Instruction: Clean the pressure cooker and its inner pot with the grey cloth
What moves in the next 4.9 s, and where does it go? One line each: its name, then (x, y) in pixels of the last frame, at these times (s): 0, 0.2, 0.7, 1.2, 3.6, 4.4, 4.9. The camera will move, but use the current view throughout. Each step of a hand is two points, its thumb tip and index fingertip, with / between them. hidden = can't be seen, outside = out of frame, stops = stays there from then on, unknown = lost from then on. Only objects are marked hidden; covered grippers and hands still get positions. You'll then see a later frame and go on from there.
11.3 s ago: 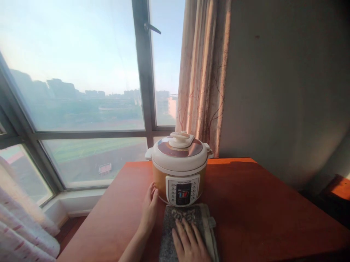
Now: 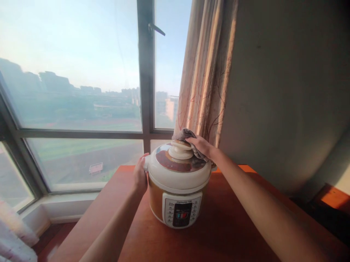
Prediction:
grey patterned cloth: (194, 143) (192, 143) (203, 162) (205, 154) (156, 155) (178, 181) (147, 160)
left hand: (145, 158)/(149, 155) (145, 158)/(149, 155) (146, 159)/(149, 155) (146, 159)/(149, 155) (168, 154)/(168, 150) (198, 201)/(203, 175) (153, 161)/(151, 158)
right hand: (185, 139)/(182, 142) (188, 143)/(184, 141) (205, 179)/(194, 159) (200, 152)/(193, 142) (198, 148)/(194, 149) stops

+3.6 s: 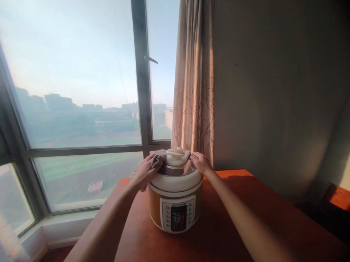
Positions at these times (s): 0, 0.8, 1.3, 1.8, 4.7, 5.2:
grey patterned cloth: (154, 164) (173, 186) (146, 169) (152, 155) (175, 146) (160, 149)
left hand: (164, 162)/(164, 159) (192, 204)/(194, 178) (151, 170)/(150, 167) (161, 151)/(159, 153) (182, 145)/(179, 150) (168, 146)/(167, 152)
right hand: (192, 156)/(189, 157) (191, 155)/(190, 159) (192, 155)/(190, 159) (192, 155)/(191, 158) (194, 157)/(198, 150) (194, 157)/(197, 149)

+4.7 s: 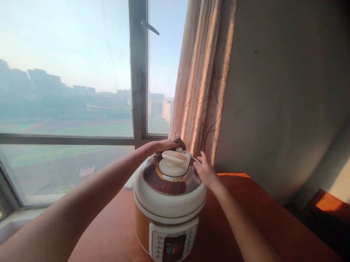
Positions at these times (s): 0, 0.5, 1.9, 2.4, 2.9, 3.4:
grey patterned cloth: (172, 145) (153, 149) (163, 150) (154, 150) (172, 146) (156, 157)
left hand: (181, 145)/(177, 150) (164, 146)/(162, 152) (174, 152)/(173, 152) (165, 153)/(164, 152) (175, 153)/(172, 153) (156, 165)/(164, 155)

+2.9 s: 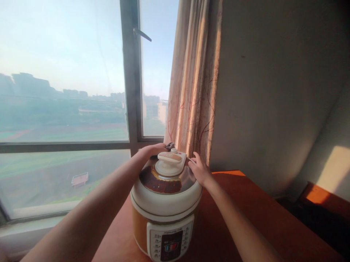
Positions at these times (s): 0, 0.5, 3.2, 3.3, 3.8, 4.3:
grey patterned cloth: (168, 148) (152, 159) (129, 184) (126, 199) (162, 203) (198, 211)
left hand: (171, 155)/(168, 155) (152, 167)/(159, 157) (136, 196)/(137, 175) (141, 217)/(139, 188) (189, 226)/(195, 190) (230, 232)/(226, 185)
right hand: (191, 161)/(193, 152) (191, 162)/(193, 153) (191, 160)/(192, 153) (191, 159)/(190, 152) (194, 161)/(193, 151) (220, 228)/(211, 208)

